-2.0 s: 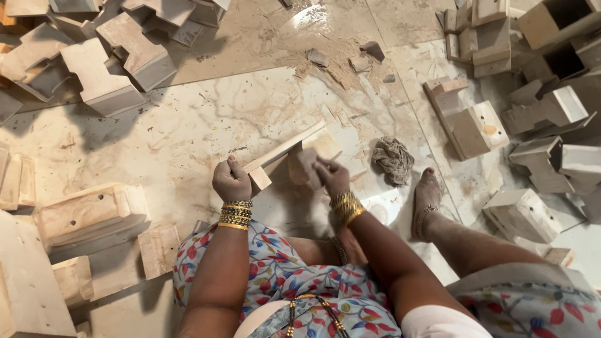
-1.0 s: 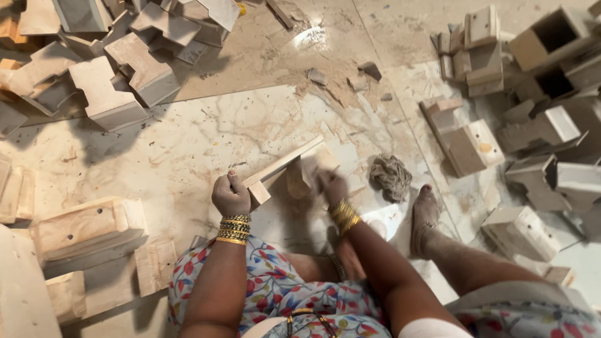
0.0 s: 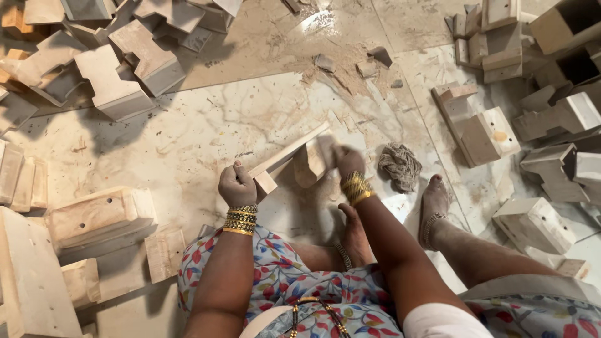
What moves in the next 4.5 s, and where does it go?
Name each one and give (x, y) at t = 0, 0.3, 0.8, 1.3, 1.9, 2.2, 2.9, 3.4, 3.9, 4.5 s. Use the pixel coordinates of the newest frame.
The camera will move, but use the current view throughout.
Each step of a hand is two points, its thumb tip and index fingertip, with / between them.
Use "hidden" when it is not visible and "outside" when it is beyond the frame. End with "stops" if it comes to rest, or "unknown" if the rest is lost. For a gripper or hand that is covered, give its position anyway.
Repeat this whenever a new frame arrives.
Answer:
piece of sandpaper: (328, 150) (328, 149) (323, 154) (331, 137) (311, 132) (301, 133) (284, 137) (294, 131) (304, 123) (321, 120)
left hand: (239, 162)/(243, 173) (240, 162)/(244, 174) (241, 160)/(244, 173) (243, 161)/(246, 172) (249, 157)/(251, 169) stops
right hand: (335, 146)/(338, 149) (332, 147)/(336, 150) (333, 143)/(337, 147) (337, 134)/(339, 136) (314, 126)/(319, 126) (305, 139)/(311, 134) (294, 151)/(285, 139) (298, 149)/(292, 137) (303, 134)/(296, 126) (312, 141)/(312, 139)

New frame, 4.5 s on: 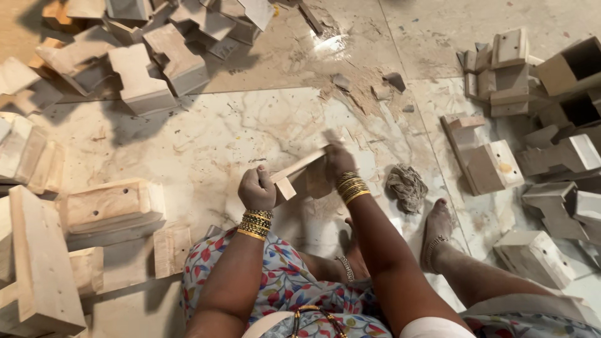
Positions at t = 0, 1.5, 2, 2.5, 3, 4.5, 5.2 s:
piece of sandpaper: (332, 137) (331, 136) (334, 135) (336, 137) (322, 138) (420, 184) (414, 192)
left hand: (262, 167)/(264, 176) (260, 168)/(262, 177) (261, 171)/(263, 180) (260, 172)/(262, 181) (263, 170)/(264, 180) (259, 181)/(258, 191) (265, 279)/(303, 262)
right hand: (321, 156)/(321, 154) (324, 140)/(320, 142) (328, 145)/(326, 140) (329, 145)/(326, 144) (320, 146)/(318, 143) (430, 191)/(425, 187) (424, 197)/(420, 196)

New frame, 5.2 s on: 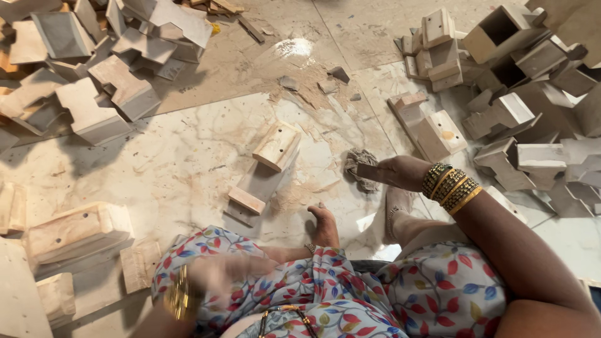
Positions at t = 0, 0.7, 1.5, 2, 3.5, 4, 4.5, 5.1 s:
piece of sandpaper: (370, 173) (353, 169) (322, 157) (314, 157) (387, 163) (392, 165) (356, 162) (370, 178)
left hand: (231, 275)/(269, 254) (226, 320)/(229, 323) (239, 335)/(235, 336) outside (232, 218)/(238, 218) (74, 237)/(99, 245) (296, 284)/(301, 271) (347, 231)/(354, 228)
right hand: (378, 175)/(377, 176) (358, 173)/(361, 175) (331, 156)/(330, 155) (322, 155)/(322, 155) (391, 168)/(394, 168) (395, 166)/(399, 169) (370, 160)/(365, 160) (377, 172)/(373, 182)

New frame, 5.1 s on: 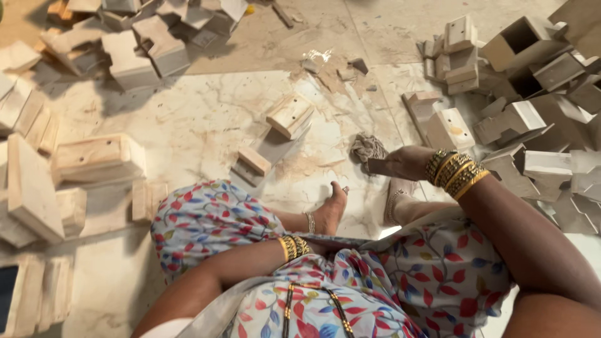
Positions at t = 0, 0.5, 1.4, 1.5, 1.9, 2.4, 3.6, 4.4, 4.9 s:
wooden stand with two blocks: (273, 141) (273, 141) (274, 142) (273, 139) (274, 143) (275, 145) (276, 158) stops
piece of sandpaper: (377, 166) (366, 172) (319, 135) (304, 122) (288, 125) (301, 123) (300, 136) (321, 132) (320, 135)
left hand: (348, 211)/(355, 210) (332, 214)/(334, 208) (276, 175)/(246, 150) (277, 178)/(241, 147) (279, 180)/(244, 146) (272, 178)/(245, 142) (260, 170)/(232, 149) (258, 174)/(244, 157) (258, 173)/(244, 157)
right hand: (385, 161)/(380, 171) (377, 172)/(374, 171) (337, 141)/(337, 141) (317, 124)/(316, 125) (287, 135)/(287, 123) (292, 135)/(298, 119) (286, 142)/(297, 130) (305, 138)/(313, 131) (304, 144)/(312, 137)

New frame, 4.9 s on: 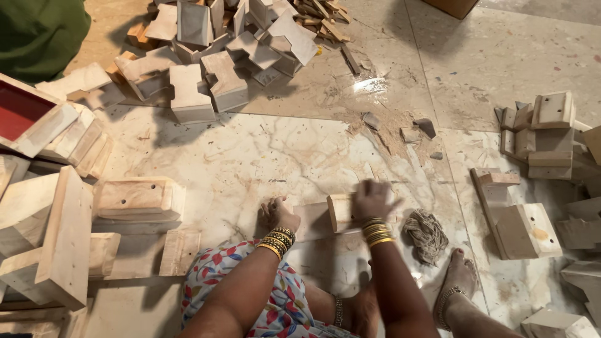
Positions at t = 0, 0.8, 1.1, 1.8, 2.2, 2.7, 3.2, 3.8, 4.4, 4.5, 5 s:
piece of sandpaper: (367, 190) (384, 192) (331, 198) (371, 196) (335, 201) (354, 202) (381, 201) (372, 202) (364, 202) (328, 202) (348, 186)
right hand: (348, 196)/(357, 189) (365, 195)/(376, 188) (319, 201)/(331, 189) (352, 201)/(365, 191) (324, 204)/(337, 192) (338, 205)/(350, 194) (366, 199)/(380, 188) (356, 201)/(366, 188) (347, 205)/(353, 197) (319, 208)/(327, 197) (337, 186)/(351, 176)

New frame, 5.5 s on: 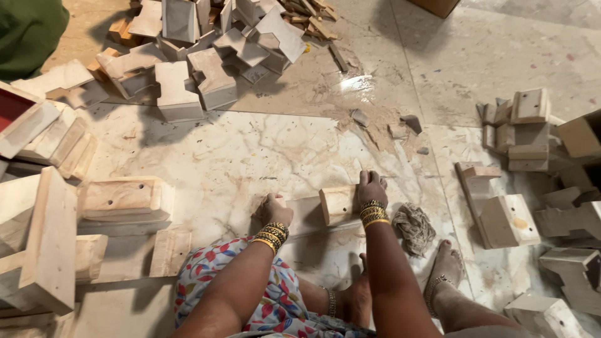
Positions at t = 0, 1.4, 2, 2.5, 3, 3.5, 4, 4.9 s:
piece of sandpaper: (370, 177) (373, 183) (366, 183) (334, 182) (348, 185) (373, 188) (381, 193) (362, 190)
left hand: (288, 211)/(280, 196) (288, 204)/(288, 193) (287, 205)/(288, 195) (288, 206)/(289, 197) (288, 207)/(290, 198) (290, 209)/(291, 200) (288, 211)/(289, 204) (295, 210)/(298, 206)
right hand: (363, 169)/(371, 169) (354, 189)/(363, 177) (347, 191)/(358, 176) (327, 187)/(333, 175) (333, 199)/(344, 181) (353, 194)/(363, 183) (371, 186)/(377, 183) (345, 198)/(354, 185)

